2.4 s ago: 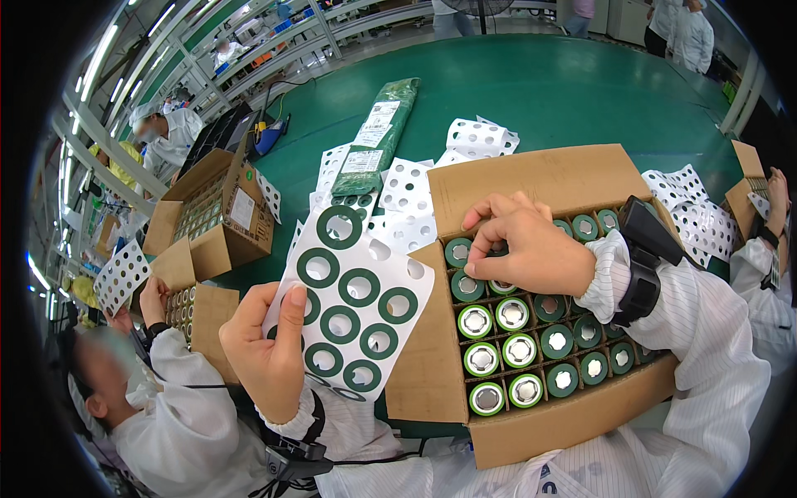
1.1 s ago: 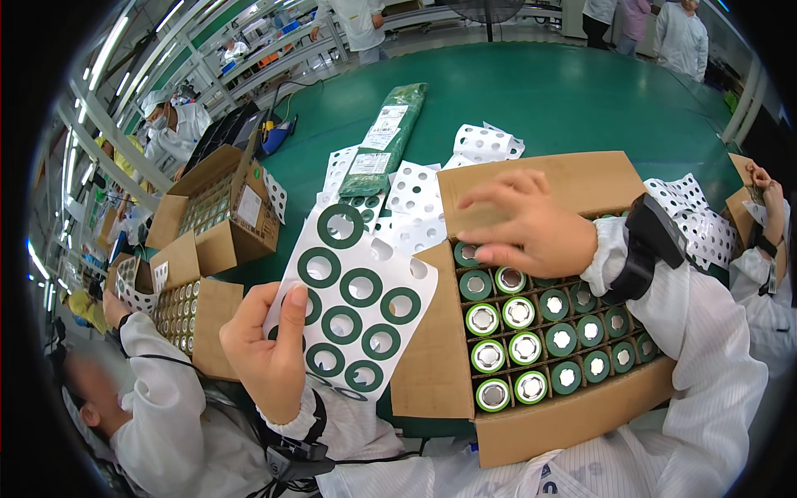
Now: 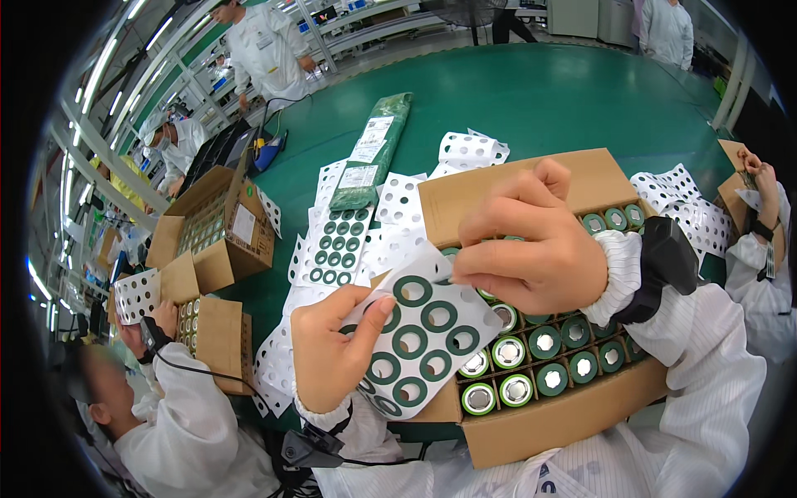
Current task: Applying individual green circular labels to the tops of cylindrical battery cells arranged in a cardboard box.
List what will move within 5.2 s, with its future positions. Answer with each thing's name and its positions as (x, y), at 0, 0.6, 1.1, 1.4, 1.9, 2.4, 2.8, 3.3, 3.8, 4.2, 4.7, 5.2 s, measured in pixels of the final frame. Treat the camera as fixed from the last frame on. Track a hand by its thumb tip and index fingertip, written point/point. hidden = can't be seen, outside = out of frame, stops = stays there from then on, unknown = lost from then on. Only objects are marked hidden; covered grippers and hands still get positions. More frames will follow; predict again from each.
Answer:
white label backing sheet: (421, 334) (376, 325) (378, 322) (378, 322) (380, 323) (376, 324) (402, 332) (442, 328) (443, 317) (422, 316) (404, 322) (375, 311)
green ring label: (451, 259) (492, 285) stops
green ring label: (462, 340) (423, 330) (423, 327) (424, 327) (426, 328) (422, 330) (450, 341) (499, 326) (513, 307) (491, 294) (475, 288) (496, 285)
green ring label: (438, 316) (389, 308) (390, 306) (390, 306) (391, 307) (389, 309) (418, 317) (479, 301) (494, 279) (464, 273) (442, 271) (407, 256)
green ring label: (412, 291) (352, 284) (353, 283) (354, 283) (354, 284) (351, 286) (383, 291) (450, 278) (469, 259) (435, 259) (406, 253) (366, 235)
green ring label: (435, 365) (400, 360) (400, 359) (402, 358) (403, 359) (400, 360) (423, 369) (477, 351) (486, 328) (465, 319) (448, 319) (422, 309)
green ring label: (410, 341) (365, 340) (366, 338) (368, 337) (369, 339) (366, 341) (391, 348) (449, 332) (461, 304) (434, 304) (414, 302) (385, 292)
green ring label: (389, 316) (338, 318) (340, 316) (341, 316) (342, 318) (338, 320) (365, 324) (417, 310) (433, 282) (401, 288) (375, 286) (345, 272)
left hand: (386, 302)/(377, 303) (331, 301)/(326, 307) (333, 299)/(326, 306) (333, 299)/(326, 306) (333, 298)/(328, 306) (330, 301)/(324, 308) (358, 307)/(352, 315) (410, 316)/(374, 339) (395, 297)/(369, 304) (381, 306)/(356, 327) (349, 311)/(340, 323) (321, 294)/(312, 317)
right hand: (469, 271)/(468, 262) (499, 275)/(505, 272) (498, 276)/(506, 273) (498, 275)/(505, 272) (499, 277)/(505, 272) (502, 323)/(512, 295) (494, 307)/(496, 280) (488, 305)/(482, 254) (502, 285)/(492, 260) (481, 314)/(488, 286) (483, 291)/(483, 259) (502, 281)/(505, 270)

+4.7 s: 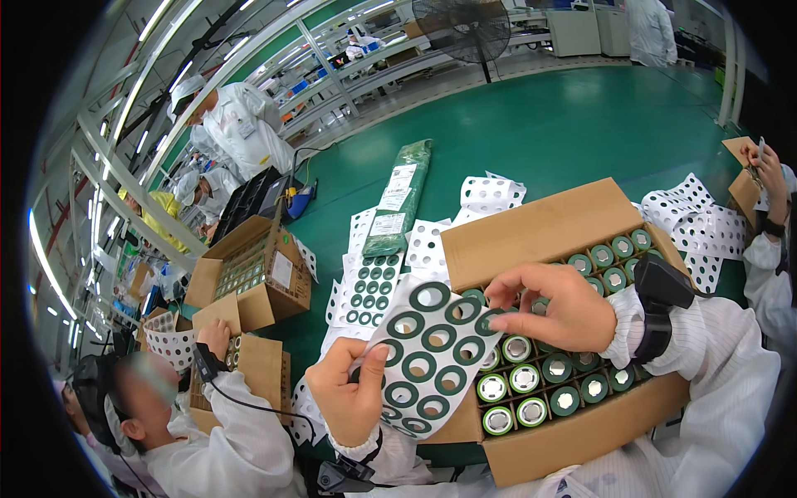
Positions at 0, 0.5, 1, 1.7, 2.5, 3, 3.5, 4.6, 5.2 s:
white label backing sheet: (430, 355) (406, 346) (404, 351) (402, 353) (387, 361) (386, 359) (385, 358) (382, 366) (382, 368)
green ring label: (491, 322) (510, 318) (517, 347) stops
green ring label: (462, 310) (431, 298) (429, 304) (426, 307) (410, 312) (409, 311) (408, 310) (485, 345) (485, 357)
green ring label: (430, 296) (395, 281) (394, 285) (389, 289) (371, 295) (370, 295) (369, 294) (368, 303) (367, 305)
green ring label: (468, 351) (446, 343) (445, 350) (443, 353) (430, 359) (429, 358) (429, 357) (425, 368) (426, 370)
green ring label: (438, 337) (413, 329) (412, 335) (409, 339) (393, 345) (392, 345) (391, 344) (389, 354) (389, 356)
green ring label: (405, 325) (378, 314) (377, 318) (373, 323) (355, 331) (354, 330) (354, 328) (352, 337) (351, 339)
left hand: (383, 346)/(375, 357) (358, 332)/(350, 352) (354, 337)/(348, 356) (350, 341)/(344, 359) (334, 351)/(328, 366) unknown
right hand: (497, 325)/(496, 297) (513, 315)/(516, 305) (518, 341)/(525, 334) (519, 339)/(528, 332) (545, 374)/(537, 348) (525, 387)/(526, 349) (530, 397)/(531, 360) (497, 331)/(499, 327) (494, 349)/(503, 345)

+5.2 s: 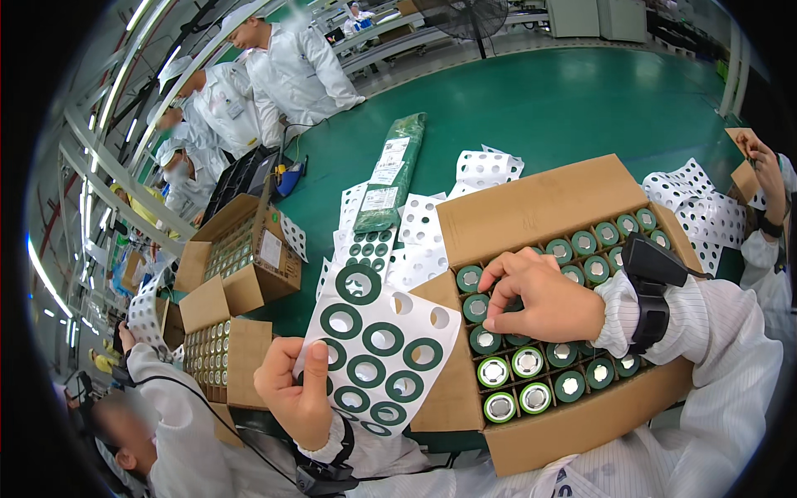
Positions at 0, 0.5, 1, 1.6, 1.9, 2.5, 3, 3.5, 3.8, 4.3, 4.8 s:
white label backing sheet: (375, 352) (374, 353) (373, 354) (377, 355) (382, 355) (446, 375) (459, 372) (376, 363) (381, 362) stops
green ring label: (357, 284) (356, 284) (355, 285) (361, 286) (368, 286) (470, 313) (490, 314) (492, 358) (492, 372) stops
green ring label: (422, 354) (421, 354) (421, 355) (425, 357) (429, 359) (491, 391) (501, 386) (423, 372) (431, 370) stops
green ring label: (382, 339) (381, 339) (380, 340) (384, 342) (391, 343) (465, 368) (480, 364) (383, 353) (391, 352) stops
green ring label: (341, 321) (340, 322) (338, 322) (342, 324) (348, 325) (435, 341) (455, 339) (340, 333) (347, 331) stops
right hand: (494, 330)/(503, 325) (494, 327)/(502, 325) (496, 325)/(505, 325) (502, 351)/(504, 336) (492, 375)/(490, 335) (502, 298)/(494, 286) (506, 304)/(510, 296) (499, 346)/(505, 339) (499, 365)/(505, 359) stops

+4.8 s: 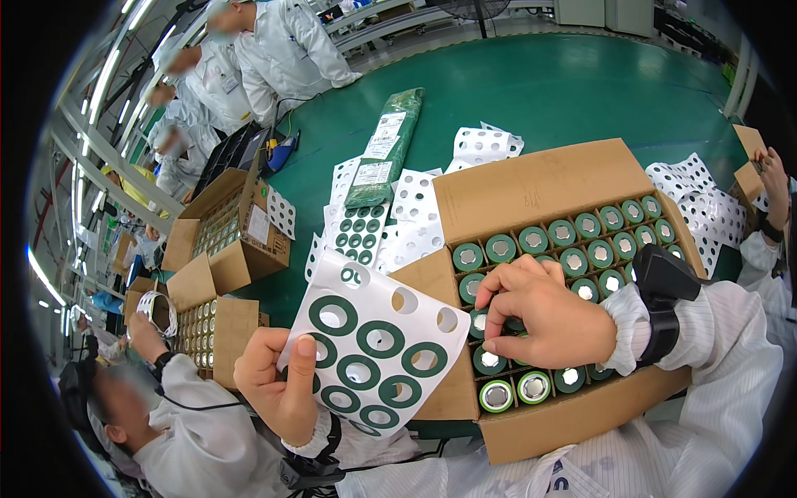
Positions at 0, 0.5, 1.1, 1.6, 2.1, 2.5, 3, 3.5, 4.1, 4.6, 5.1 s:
white label backing sheet: (374, 349) (377, 352) (451, 333) (440, 320) (412, 323) (422, 326) (367, 318) (381, 319) stops
green ring label: (427, 361) (429, 364) (494, 313) (516, 300) (495, 293) (498, 301) (525, 346) stops
green ring label: (383, 340) (386, 343) (461, 292) (480, 281) (459, 270) (472, 281) (401, 263) (422, 266) (418, 266) stops
green ring label: (337, 316) (340, 318) (425, 326) (438, 258) (420, 245) (440, 258) (354, 241) (377, 243) (374, 243) stops
right hand: (498, 348)/(502, 343) (499, 342)/(504, 336) (505, 314)/(503, 277) (498, 320)/(504, 275) (506, 296)/(505, 268) (515, 287)/(516, 281) (531, 329)/(532, 324) (533, 339)/(539, 332) stops

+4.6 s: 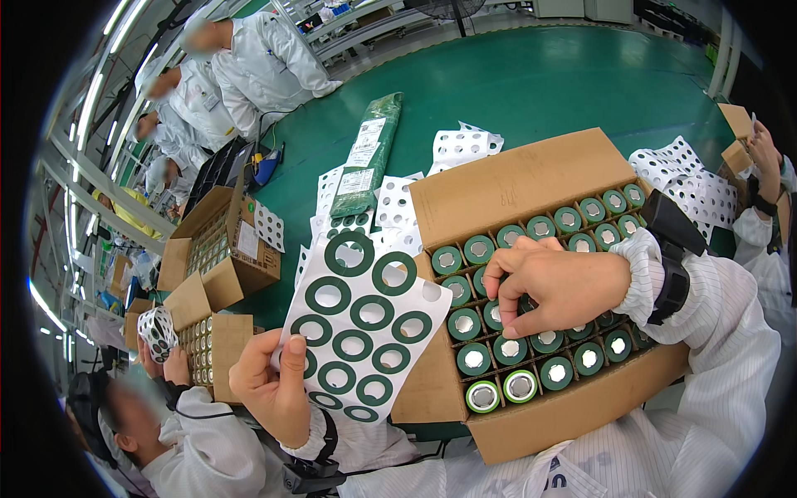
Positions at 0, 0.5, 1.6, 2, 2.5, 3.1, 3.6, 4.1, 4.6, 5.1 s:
white label backing sheet: (361, 327) (361, 327) (427, 341) (424, 338) (362, 328) (361, 330) (357, 332) (357, 332) (360, 332) (407, 350)
green ring label: (394, 274) (393, 274) (482, 302) (474, 296) (507, 352) (520, 388) (519, 387) (519, 386) (518, 387) (517, 395)
green ring label: (349, 254) (347, 254) (457, 281) (449, 271) (355, 252) (352, 253) (341, 256) (342, 256) (346, 255) (419, 277)
left hand: (294, 334)/(292, 340) (295, 335)/(291, 341) (370, 343)/(359, 341) (366, 338)/(355, 338) (302, 334)/(295, 339) (296, 338)/(292, 342) (288, 339)/(289, 345) (289, 339)/(289, 342) (290, 338)/(290, 344) (338, 349)/(329, 349)
right hand: (516, 338)/(525, 329) (515, 335)/(525, 329) (499, 299)/(504, 290) (502, 298)/(508, 289) (511, 341)/(518, 337) (532, 372)/(537, 369) unknown

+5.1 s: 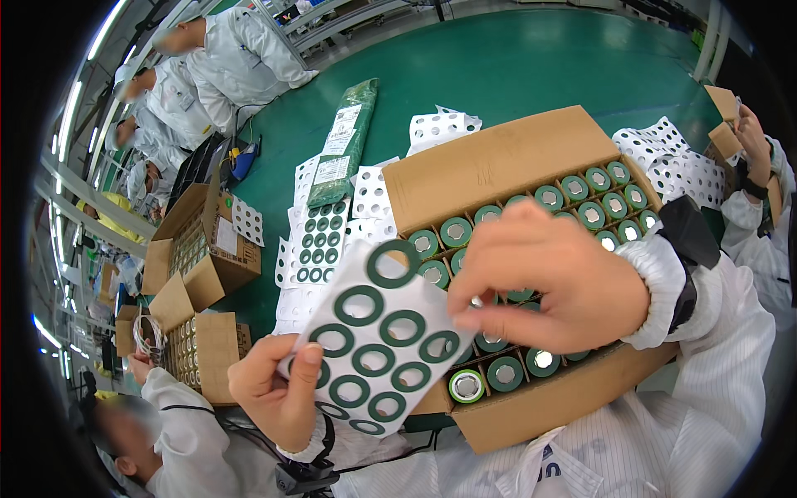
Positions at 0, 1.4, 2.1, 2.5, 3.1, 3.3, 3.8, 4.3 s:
white label backing sheet: (384, 341) (320, 334) (320, 334) (299, 336) (294, 275) (315, 281) (284, 276) (302, 298)
green ring label: (392, 264) (464, 388) stops
left hand: (313, 343)/(305, 344) (250, 354)/(249, 356) (251, 351)/(249, 352) (231, 357)/(234, 358) (258, 267)/(261, 275) (287, 271)/(288, 279) (254, 276)/(261, 278) (270, 300)/(275, 295)
right hand: (483, 333)/(478, 323) (475, 379)/(481, 375) (474, 373)/(481, 372) (478, 389)/(482, 383) (471, 391)/(448, 354) (472, 374)/(456, 344) (509, 305)/(479, 297) (640, 282)/(629, 270)

